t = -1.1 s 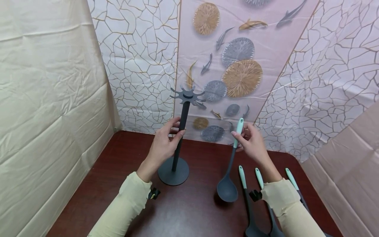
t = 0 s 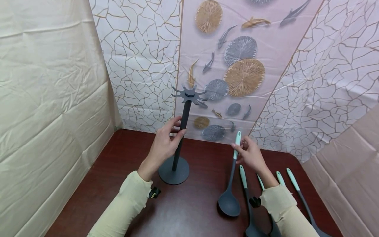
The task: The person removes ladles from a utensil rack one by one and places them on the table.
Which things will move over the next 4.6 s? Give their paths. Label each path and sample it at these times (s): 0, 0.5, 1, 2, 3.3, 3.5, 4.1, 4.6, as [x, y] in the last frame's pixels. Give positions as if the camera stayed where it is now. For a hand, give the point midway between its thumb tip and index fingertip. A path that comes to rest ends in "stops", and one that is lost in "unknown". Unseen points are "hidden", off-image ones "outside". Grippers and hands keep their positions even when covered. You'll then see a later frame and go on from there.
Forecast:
dark gray ladle with mint handle: [232, 177] [230, 183] [229, 186] [226, 194] [226, 198] stops
right hand: [237, 145] [233, 150] [231, 153] [226, 160] [226, 165] [227, 166] [226, 169] [225, 170]

